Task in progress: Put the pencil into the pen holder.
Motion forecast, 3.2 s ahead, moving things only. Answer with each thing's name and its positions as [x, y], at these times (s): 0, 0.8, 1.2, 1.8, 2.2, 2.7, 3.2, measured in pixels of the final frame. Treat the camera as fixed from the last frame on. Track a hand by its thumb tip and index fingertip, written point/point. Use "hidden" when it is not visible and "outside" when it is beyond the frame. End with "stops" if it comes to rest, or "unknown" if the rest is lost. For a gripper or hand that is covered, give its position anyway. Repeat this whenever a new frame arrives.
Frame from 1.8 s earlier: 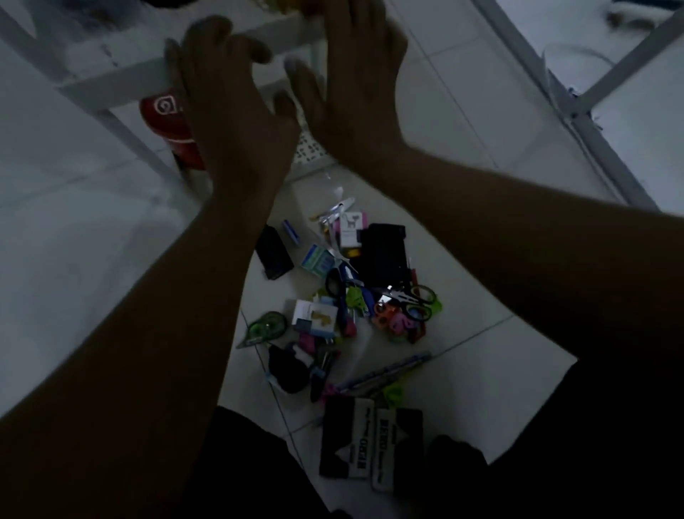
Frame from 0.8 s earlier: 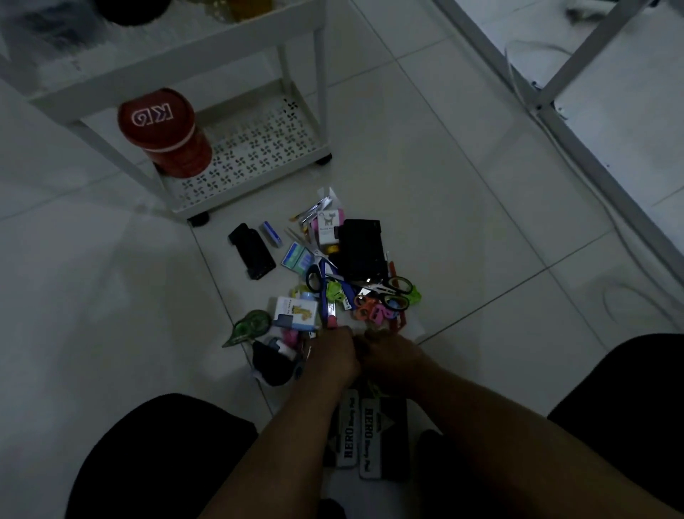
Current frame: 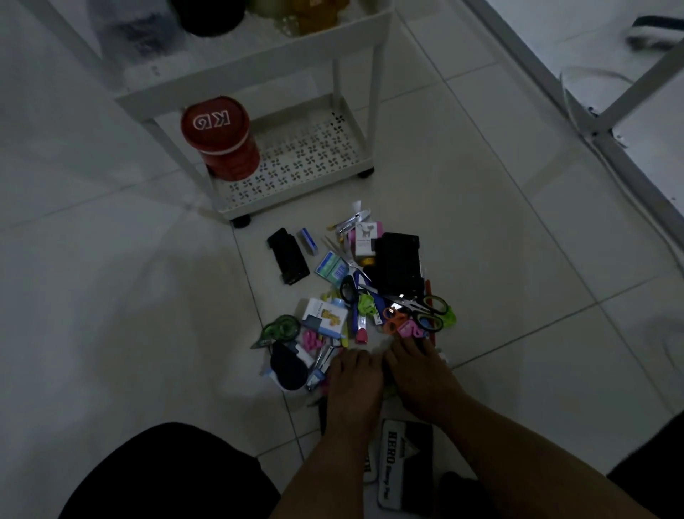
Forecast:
bunch of pencils: hidden [365, 321] [360, 372] [343, 311] [303, 144] outside outside
left hand: [367, 423]/[375, 396] [361, 329]/[350, 330] [323, 366]/[325, 360] [315, 281]/[308, 299] [288, 125]/[318, 137] outside outside
right hand: [411, 391]/[401, 370] [380, 319]/[378, 310] [391, 381]/[385, 363] [381, 320]/[381, 326] [298, 154]/[295, 163] [220, 20]/[204, 21] outside

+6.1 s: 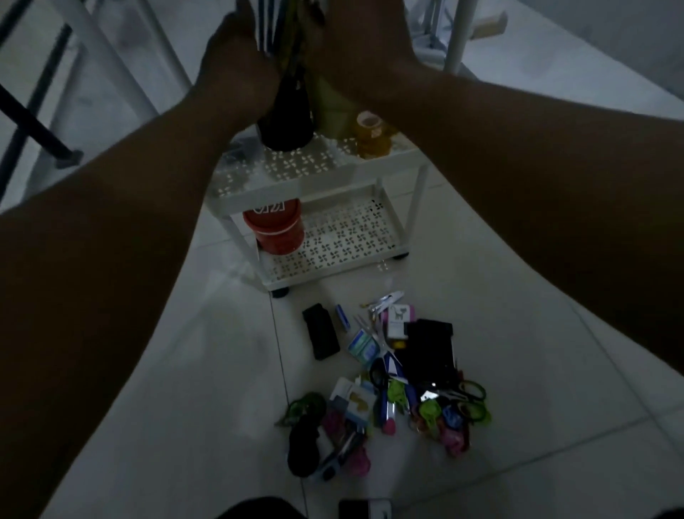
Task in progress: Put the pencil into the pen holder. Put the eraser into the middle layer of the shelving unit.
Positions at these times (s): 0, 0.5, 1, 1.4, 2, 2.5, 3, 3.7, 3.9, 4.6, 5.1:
blue and white pencil sharpener: [353, 399] [353, 399] [353, 399] [345, 404] [352, 347] [307, 269] [244, 154] [222, 167] stops

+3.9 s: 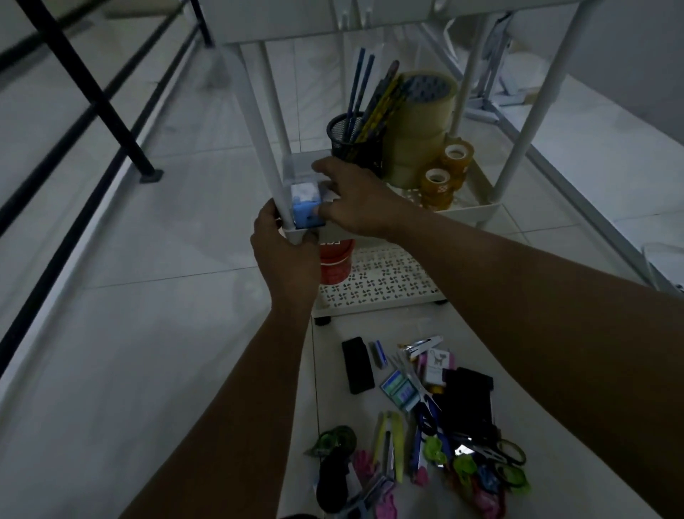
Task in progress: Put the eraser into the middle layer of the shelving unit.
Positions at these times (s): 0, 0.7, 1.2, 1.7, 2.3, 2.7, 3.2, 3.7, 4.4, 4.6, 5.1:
pink and white pencil sharpener: [436, 366] [436, 366] [436, 366] [436, 366] [415, 365] [409, 355] [393, 359] [395, 364] [411, 283] [399, 260] [375, 190]
blue and white pencil sharpener: [346, 483] [346, 483] [346, 483] [346, 483] [354, 486] [362, 462] [368, 381] [368, 380] [387, 321] [389, 307] [382, 275]
gray correction tape dispenser: [331, 483] hidden hidden hidden [341, 501] [347, 484] [363, 415] [362, 426] [348, 421] stops
left hand: [312, 230]/[282, 197] [394, 414]/[381, 395] [391, 455]/[377, 416] [373, 424]/[367, 407] [360, 460]/[322, 428] [371, 435]/[356, 436] [369, 345]/[386, 361] [371, 358]/[370, 355] [399, 298]/[394, 285] [373, 265]/[402, 272] [375, 253]/[384, 241]
right hand: [312, 209]/[313, 161] [425, 410]/[425, 394] [460, 466]/[444, 434] [455, 376]/[471, 363] [415, 392]/[420, 345] [412, 379]/[406, 328] [397, 367]/[386, 332] [388, 374]/[390, 341] [392, 264]/[401, 287] [411, 236]/[406, 261] [358, 160]/[377, 170]

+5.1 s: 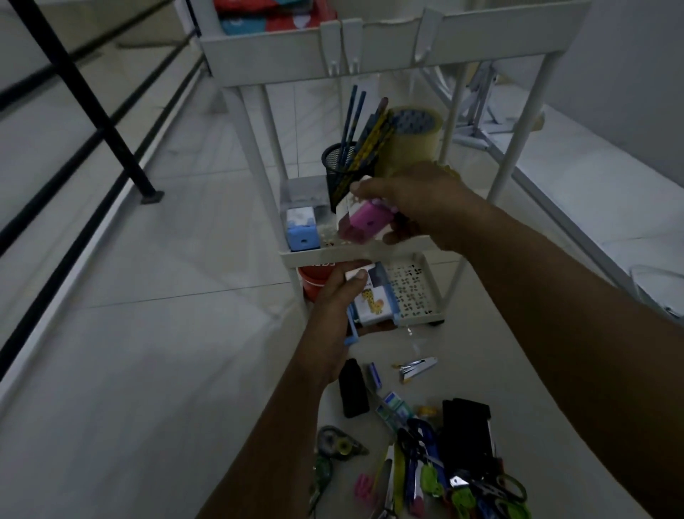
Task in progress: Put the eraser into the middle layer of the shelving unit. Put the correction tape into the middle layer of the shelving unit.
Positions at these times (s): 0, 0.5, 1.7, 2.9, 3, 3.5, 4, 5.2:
pink and white pencil sharpener: [364, 215] [336, 227] [330, 224] stops
blue and white pencil sharpener: [372, 296] [358, 308] [384, 263] [372, 202] [362, 211] [356, 210] hidden [358, 213]
green and blue eraser pack: [394, 410] [394, 410] [394, 410] [394, 410] [394, 410] [394, 410] [394, 410] [390, 376]
gray correction tape dispenser: [339, 443] [339, 443] [339, 443] [339, 443] [339, 443] [339, 443] [350, 447] [360, 462]
black-handled scissors: [409, 433] [409, 433] [409, 433] [409, 433] [409, 433] [409, 433] [404, 436] [392, 447]
left hand: [365, 275]/[374, 264] [356, 288]/[360, 272] [362, 240]/[394, 236] [400, 280]/[383, 247] [395, 294]/[387, 270] [339, 371]/[337, 381] [346, 480]/[336, 421] [343, 409]/[332, 386]
right hand: [348, 188]/[366, 197] [309, 216]/[329, 214] [385, 224]/[369, 223] [369, 195]/[381, 170] [358, 210]/[367, 188] [371, 207]/[384, 197] [408, 458]/[407, 417] [396, 380]/[397, 373]

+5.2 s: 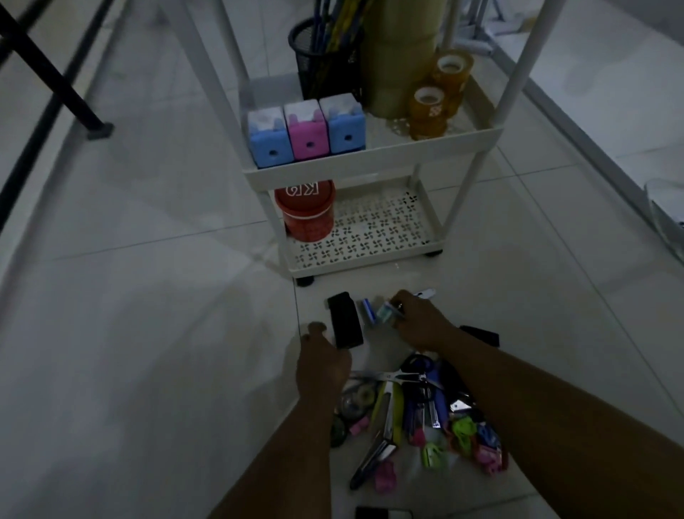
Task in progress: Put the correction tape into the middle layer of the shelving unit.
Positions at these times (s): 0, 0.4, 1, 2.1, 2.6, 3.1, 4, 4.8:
green and blue eraser pack: [387, 311] [376, 301] [368, 335] [411, 319] [402, 341] [392, 320] [382, 325] [397, 376]
small blue eraser: [368, 312] [368, 312] hidden hidden hidden hidden [390, 320] hidden
left hand: [337, 348]/[325, 326] [348, 343]/[336, 323] [343, 356]/[331, 355] [428, 341]/[388, 279] [398, 312]/[404, 316] [389, 294]/[400, 299] [389, 297]/[395, 313] [401, 350]/[416, 369]
right hand: [393, 316]/[395, 309] [377, 302]/[382, 306] [367, 328]/[368, 328] [409, 306]/[407, 310] [399, 323]/[394, 323] [384, 303]/[397, 294] [381, 449]/[382, 424] [385, 384]/[403, 366]

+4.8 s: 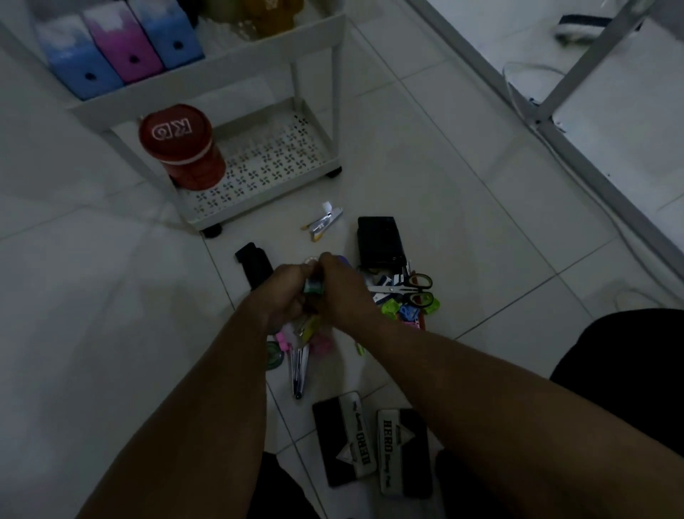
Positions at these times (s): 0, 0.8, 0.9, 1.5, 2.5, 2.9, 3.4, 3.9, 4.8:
green and blue eraser pack: [313, 286] [277, 182] [272, 161] [243, 69] [219, 3] [220, 34] [220, 36] [228, 53] [207, 33]
small blue eraser: hidden [257, 185] [250, 162] [215, 57] hidden hidden hidden hidden hidden
left hand: [314, 264]/[332, 277] [249, 177]/[275, 175] [242, 157]/[268, 153] [211, 52]/[237, 27] [197, 70]/[254, 96] [184, 118]/[237, 131] [176, 119]/[228, 131] [163, 126]/[217, 137] [314, 264]/[293, 239]
right hand: [306, 296]/[318, 276] [261, 195]/[281, 157] [256, 173]/[275, 131] [226, 74]/[243, 13] [225, 27]/outside [221, 46]/outside [213, 44]/outside outside/[201, 14] [356, 215]/[349, 197]

